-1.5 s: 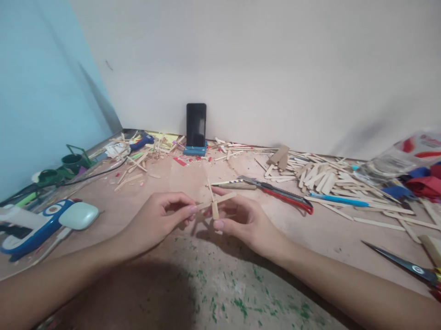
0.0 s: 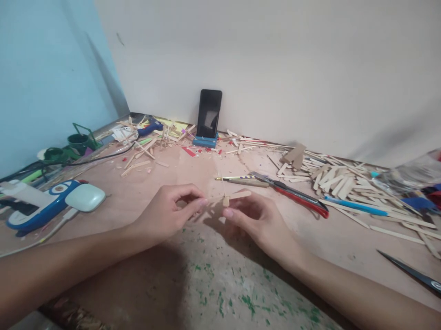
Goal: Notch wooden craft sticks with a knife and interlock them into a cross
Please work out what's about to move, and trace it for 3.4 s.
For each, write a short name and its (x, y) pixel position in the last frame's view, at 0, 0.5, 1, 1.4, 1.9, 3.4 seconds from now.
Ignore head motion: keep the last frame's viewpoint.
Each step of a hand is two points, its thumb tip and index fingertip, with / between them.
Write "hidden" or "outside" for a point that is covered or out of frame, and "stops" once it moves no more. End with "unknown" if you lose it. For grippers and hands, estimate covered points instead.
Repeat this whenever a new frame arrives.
right hand: (220, 205)/(219, 206) (216, 212)/(215, 216) (217, 213)/(215, 216) (217, 212)/(218, 219) (219, 202)/(219, 220) (210, 215)/(213, 219)

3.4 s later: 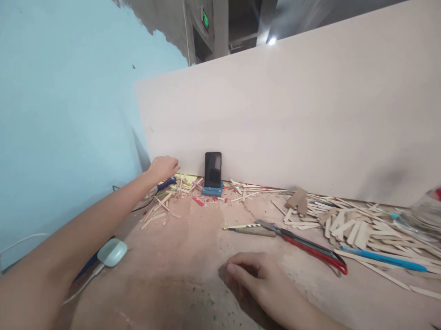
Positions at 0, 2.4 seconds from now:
right hand: (216, 271)/(221, 276) (304, 235)/(300, 223)

